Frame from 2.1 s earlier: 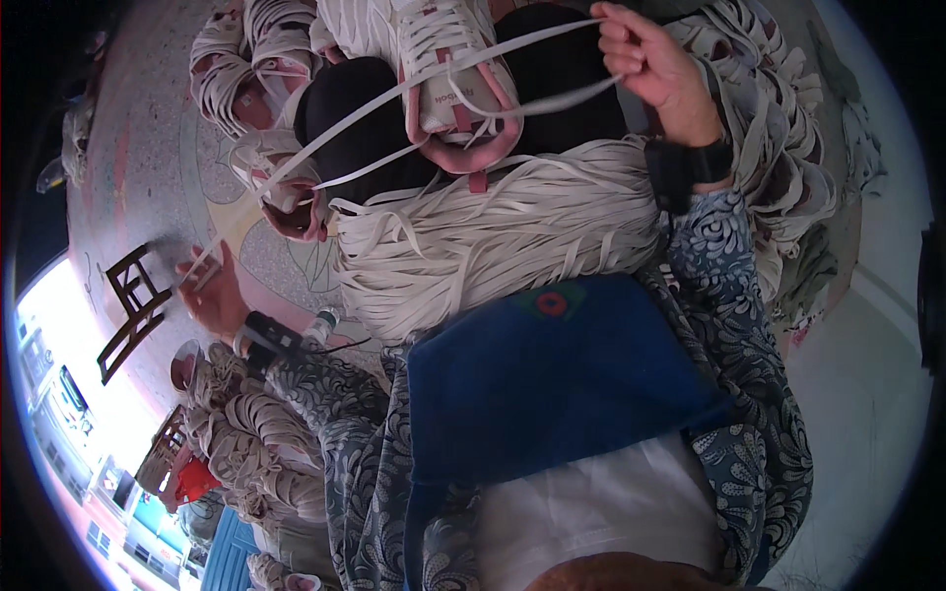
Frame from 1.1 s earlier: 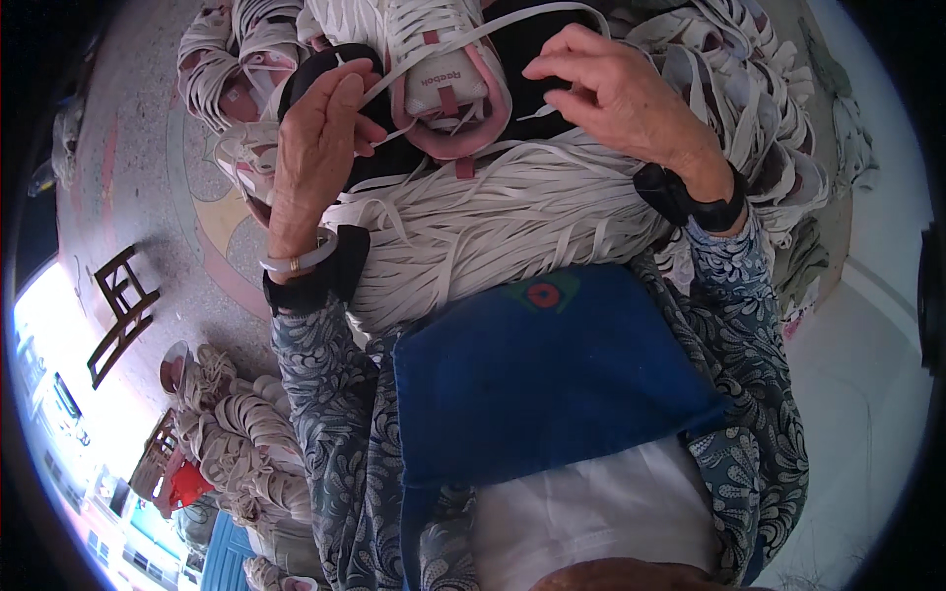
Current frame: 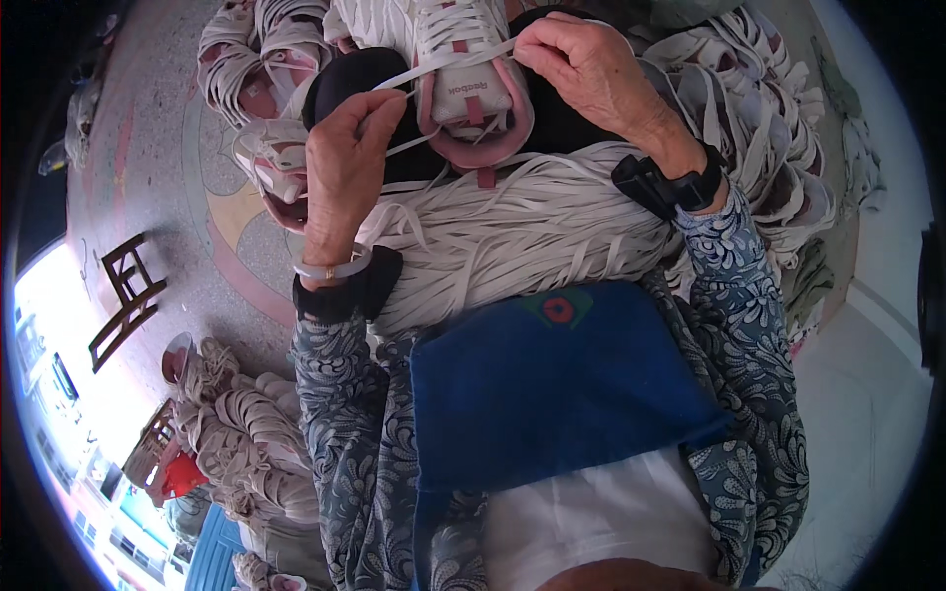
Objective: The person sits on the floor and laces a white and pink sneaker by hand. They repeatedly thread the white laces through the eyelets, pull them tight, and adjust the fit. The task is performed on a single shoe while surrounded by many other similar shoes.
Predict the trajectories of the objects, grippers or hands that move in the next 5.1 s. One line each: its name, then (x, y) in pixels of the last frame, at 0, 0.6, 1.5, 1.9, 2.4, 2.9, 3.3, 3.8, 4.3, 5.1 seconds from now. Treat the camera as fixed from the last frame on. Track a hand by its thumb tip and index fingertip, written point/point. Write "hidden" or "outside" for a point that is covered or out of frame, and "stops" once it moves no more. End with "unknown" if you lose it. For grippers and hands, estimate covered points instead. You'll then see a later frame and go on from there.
white and pink sneaker: (469, 77) (467, 80) (471, 75) (458, 77) (451, 82) (471, 68) (471, 68) (466, 65) (467, 86) (464, 99)
white shoelace: (451, 61) (454, 58) (450, 55) (445, 52) (431, 58) (473, 161) (537, 161) (504, 129) (436, 139) (456, 132)
left hand: (395, 102)/(393, 94) (404, 71)/(406, 74) (442, 97)/(428, 75) (423, 78)/(413, 72) (399, 83)/(392, 73) (540, 180)/(543, 159) (601, 300)/(623, 298) (487, 193)/(505, 200) (416, 197)/(404, 147) (409, 224)/(410, 211)
right hand: (522, 54)/(532, 52) (522, 52)/(536, 43) (505, 62)/(518, 57) (459, 108)/(465, 91) (432, 115)/(441, 104) (583, 312)/(574, 305) (501, 130)/(467, 158) (487, 60)/(484, 39) (445, 28)/(468, 25) (447, 51)/(460, 41)

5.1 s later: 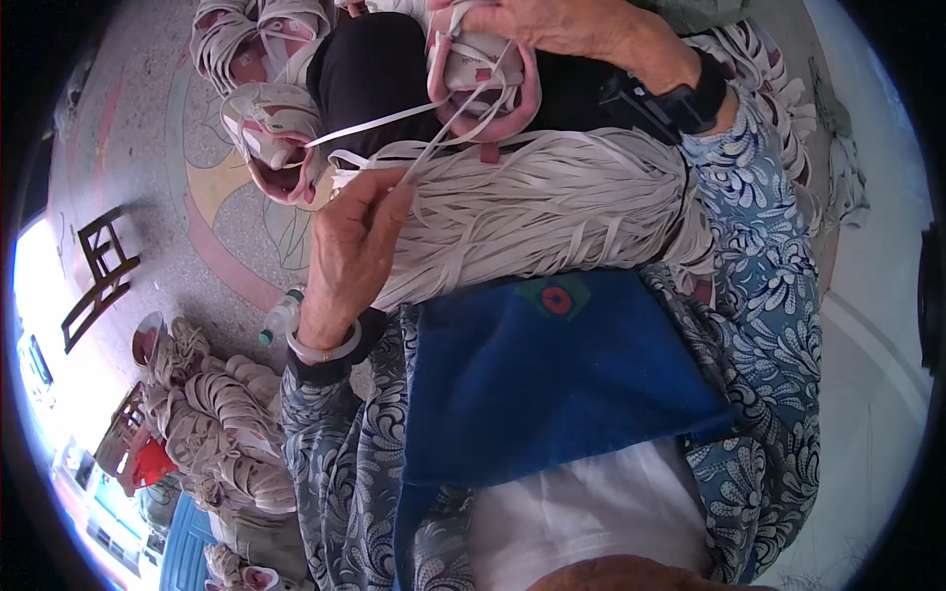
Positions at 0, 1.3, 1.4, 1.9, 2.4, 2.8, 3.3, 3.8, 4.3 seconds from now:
white and pink sneaker: (480, 66) (489, 39) stops
white shoelace: (466, 100) (469, 116) (485, 107) (493, 110) (485, 132) (480, 31) (475, 35) (456, 24) (452, 19)
left hand: (407, 192)/(407, 180) (456, 295)/(462, 307) (463, 285)/(467, 300) (489, 284)/(481, 303) (540, 244)/(523, 278) (234, 60)/(269, 68) (434, 85)/(448, 81) (362, 34)/(381, 38) (364, 49)/(379, 52)
right hand: (467, 20)/(480, 13) outside outside outside (487, 119)/(443, 150) (594, 9)/(573, 14) (555, 73)/(536, 61) (569, 48)/(571, 39) (565, 66)/(580, 71)

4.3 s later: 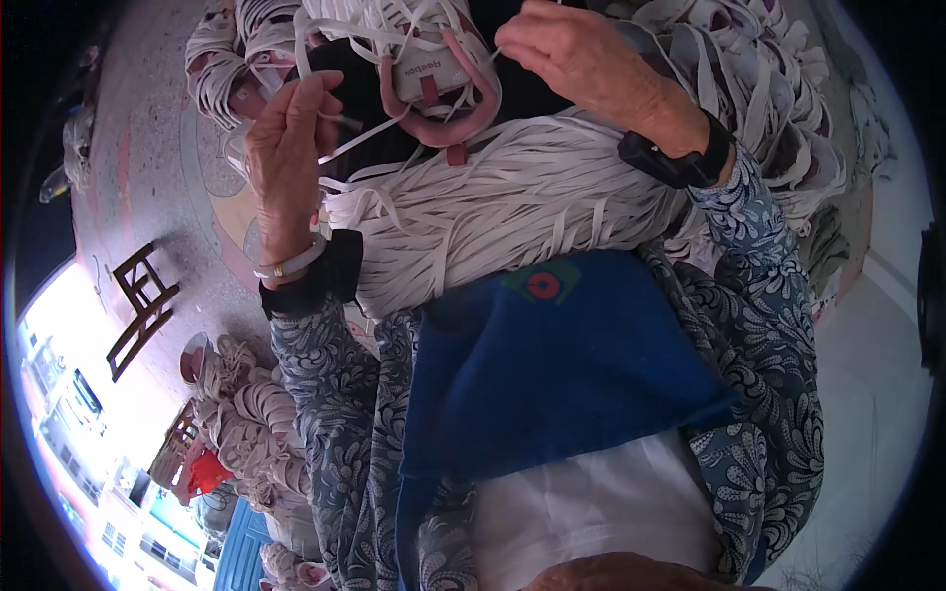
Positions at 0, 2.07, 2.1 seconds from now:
white shoelace: (392, 34) (421, 7) (420, 8)
left hand: (317, 85)/(335, 82) (385, 61)/(371, 64) (386, 59)/(371, 62)
right hand: (522, 51)/(538, 52) (503, 49)/(493, 36) (500, 47)/(493, 35)

